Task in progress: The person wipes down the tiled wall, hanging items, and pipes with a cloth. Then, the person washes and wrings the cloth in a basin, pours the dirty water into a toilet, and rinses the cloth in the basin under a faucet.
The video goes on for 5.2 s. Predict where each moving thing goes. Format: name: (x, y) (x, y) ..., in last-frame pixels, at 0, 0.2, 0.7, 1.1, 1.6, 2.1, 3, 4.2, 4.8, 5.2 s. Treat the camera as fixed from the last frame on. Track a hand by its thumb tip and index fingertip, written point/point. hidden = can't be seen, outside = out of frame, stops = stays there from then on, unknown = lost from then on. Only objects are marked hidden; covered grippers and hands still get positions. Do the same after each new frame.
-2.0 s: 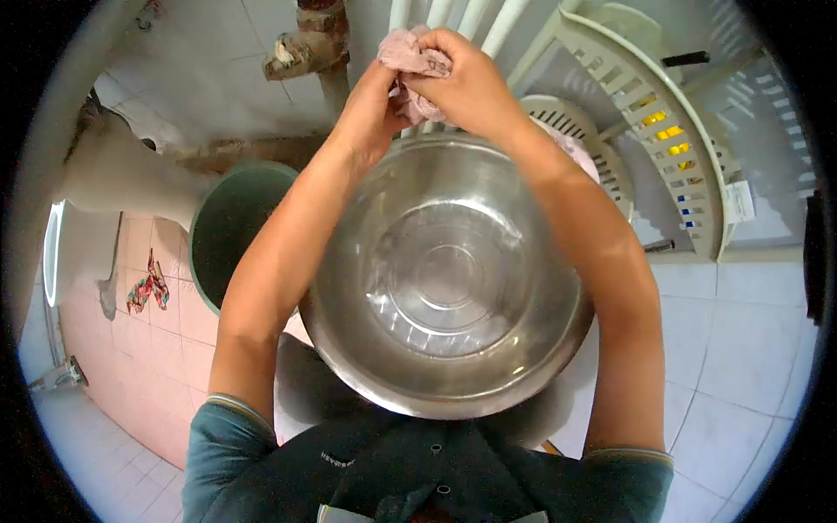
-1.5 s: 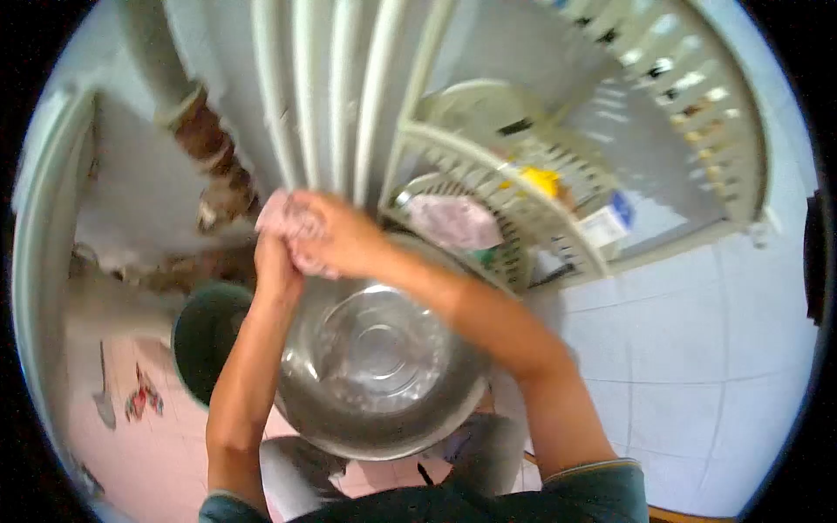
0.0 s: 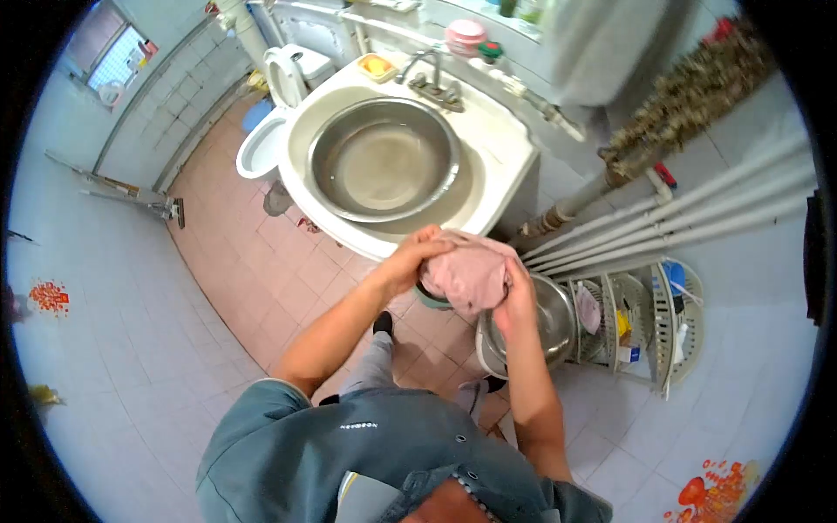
pink cleaning cloth: (467, 275) (406, 196) (381, 162) (385, 138) (400, 164) (396, 158) (399, 151) (398, 160) (401, 159) (393, 155)
left hand: (451, 242)/(453, 237) (378, 174)/(374, 167) (363, 182)/(354, 149) (362, 135)/(362, 129) (399, 165)/(399, 168) (385, 157)/(382, 141) (405, 156)/(406, 153) (408, 160)/(408, 157) (418, 168)/(416, 166) (379, 147)/(380, 146)
right hand: (512, 256)/(498, 247) (444, 178)/(434, 173) (386, 125)/(377, 125) (414, 116)/(416, 117) (417, 156)/(399, 149) (416, 158)/(418, 180) (408, 145)/(391, 145) (415, 149)/(397, 154) (415, 145)/(397, 149) (422, 145)/(414, 163)

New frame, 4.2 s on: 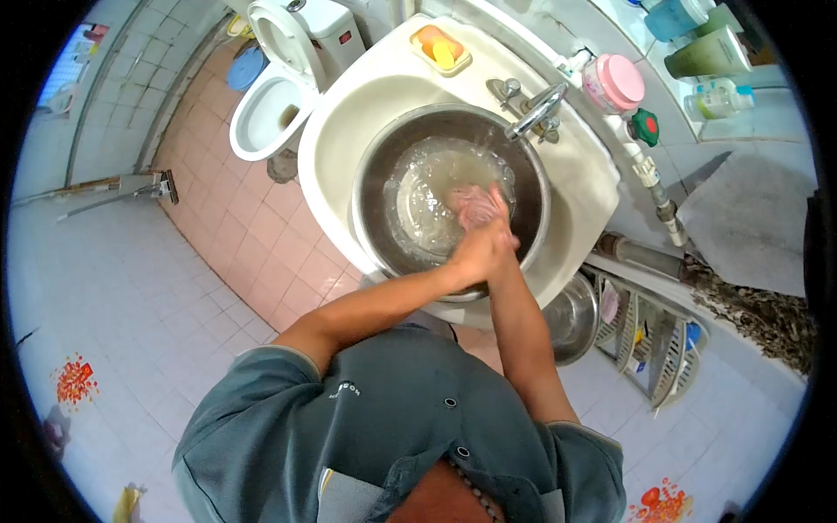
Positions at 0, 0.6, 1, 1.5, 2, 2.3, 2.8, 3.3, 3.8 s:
pink cleaning cloth: (476, 208) (476, 201) (463, 186) (461, 191) (476, 200) (462, 185) (460, 199) (474, 194) (468, 199)
left hand: (498, 231)/(496, 220) (501, 223)/(497, 216) (445, 174)/(444, 169) (444, 167)/(439, 158) (475, 186)/(467, 187) (449, 181)/(448, 177) (446, 168)/(437, 162) (488, 216)/(480, 209) (499, 237)/(491, 230)
right hand: (493, 185)/(467, 182) (495, 183)/(467, 177) (507, 188)/(486, 195) (492, 178)/(473, 180) (484, 185)/(470, 176) (510, 192)/(491, 199) (498, 185)/(478, 185) (478, 182)/(464, 178) (503, 193)/(470, 184)

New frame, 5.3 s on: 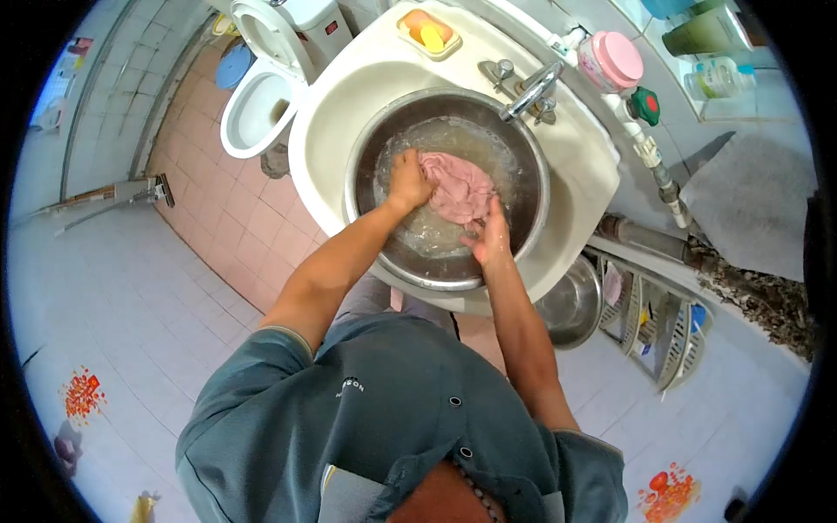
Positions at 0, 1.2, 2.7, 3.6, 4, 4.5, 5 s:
pink cleaning cloth: (458, 187) (470, 190) (482, 186) (457, 185) (478, 197) (468, 179) (452, 190)
left hand: (437, 168)/(419, 148) (498, 209)/(489, 205) (481, 179)/(479, 188) (435, 158)/(430, 147) (490, 219)/(492, 208) (453, 182)/(456, 171) (430, 159)/(426, 148)
right hand: (494, 188)/(483, 194) (478, 173)/(462, 160) (491, 176)/(469, 173) (486, 167)/(467, 166) (498, 176)/(468, 168) (499, 180)/(475, 181) (484, 169)/(463, 172)

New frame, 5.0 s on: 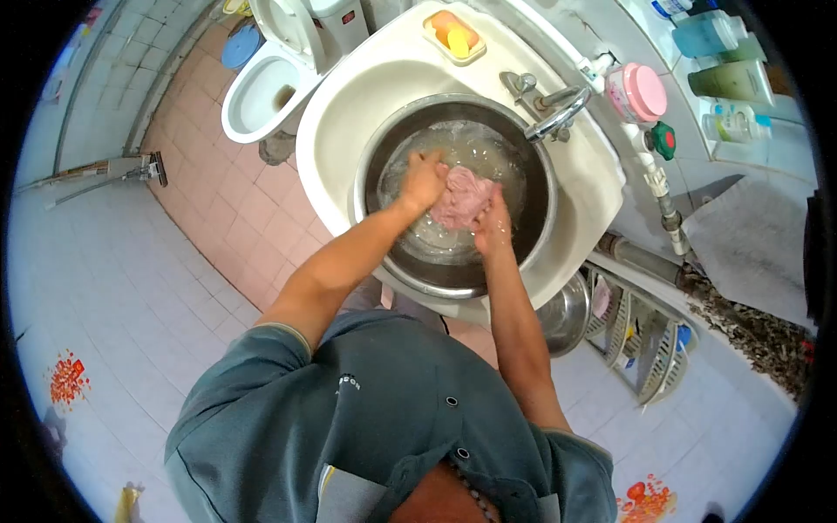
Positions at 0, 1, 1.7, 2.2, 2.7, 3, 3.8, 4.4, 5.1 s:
pink cleaning cloth: (462, 197) (472, 187) (476, 192) (459, 190) (464, 215) (478, 198) (478, 209) (482, 207) (479, 224)
left hand: (442, 164)/(438, 153) (491, 226)/(488, 205) (502, 232)/(494, 224) (445, 166)/(436, 162) (467, 187)/(463, 189) (473, 202)/(471, 202) (497, 215)/(494, 211) (474, 216)/(482, 179) (475, 235)/(490, 199)
right hand: (497, 181)/(474, 181) (511, 181)/(479, 176) (512, 188)/(483, 183) (512, 188)/(486, 194) (485, 182)/(463, 180) (516, 193)/(484, 193) (505, 190)/(479, 190) (504, 170)/(493, 178) (492, 193)/(474, 190)

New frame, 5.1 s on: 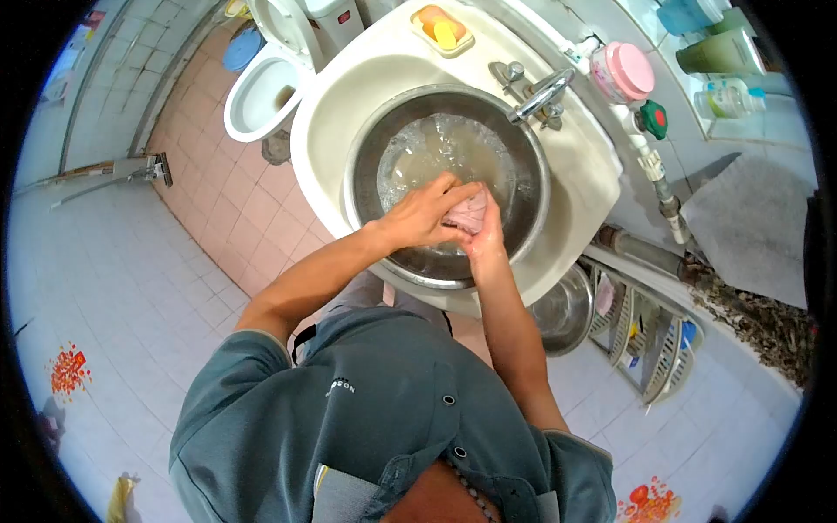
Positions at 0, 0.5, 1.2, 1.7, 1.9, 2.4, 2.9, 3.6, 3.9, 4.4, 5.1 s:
pink cleaning cloth: (467, 212) (463, 177) (444, 201) (435, 196) (438, 202) (425, 193) (442, 198) (442, 194) (444, 206) (450, 207) (548, 222)
left hand: (462, 221)/(476, 185) (447, 170)/(459, 185) (446, 170)/(438, 186) (439, 151)/(466, 167) (456, 160)/(451, 175) (436, 141)/(455, 165) (473, 163)/(475, 166) (459, 153)/(476, 167) (469, 160)/(458, 185) (462, 169)/(458, 188) (366, 138)/(351, 139)
right hand: (481, 181)/(463, 179) (461, 161)/(467, 172) (434, 219)/(453, 184) (428, 200)/(421, 204) (419, 205)/(422, 210) (414, 210)/(411, 218) (418, 203)/(425, 206) (424, 209)/(425, 224) (426, 211)/(429, 225) (428, 209)/(434, 203) (527, 221)/(539, 209)

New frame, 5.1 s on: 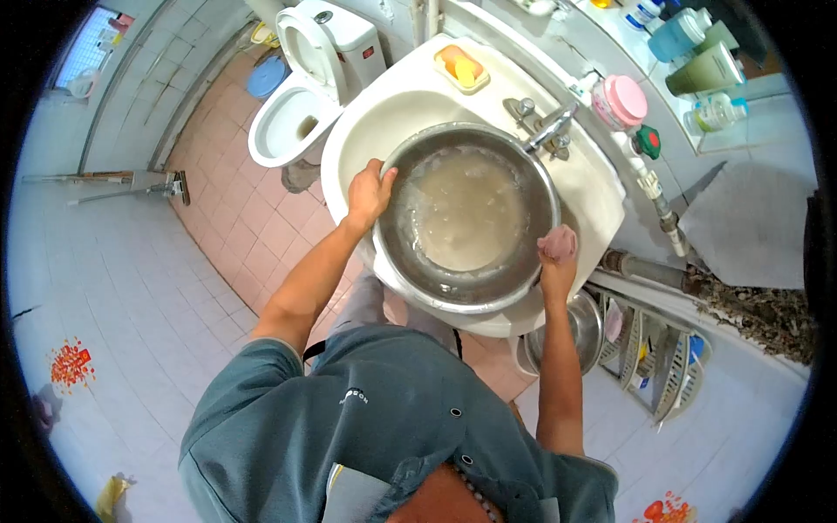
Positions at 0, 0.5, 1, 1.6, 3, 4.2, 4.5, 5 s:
pink cleaning cloth: (558, 243) (501, 223) (329, 95) (292, 53) (246, 28) (540, 257) (541, 256) (478, 219)
stainless steel basin: (467, 217) (373, 195) (248, 133) (269, 123) (255, 105) (447, 212) (452, 208) (459, 202)
left hand: (394, 166)/(379, 166) (303, 151)/(302, 151) (209, 125)/(214, 126) (249, 142)/(252, 150) (253, 134)/(260, 137) (384, 144)/(382, 141) (392, 146)/(393, 144) (433, 179)/(439, 150)
right hand: (539, 244)/(550, 232) (481, 225)/(488, 209) (322, 107)/(323, 95) (288, 68)/(293, 58) (239, 49)/(250, 22) (522, 268)/(539, 246) (525, 267)/(531, 258) (463, 231)/(474, 204)

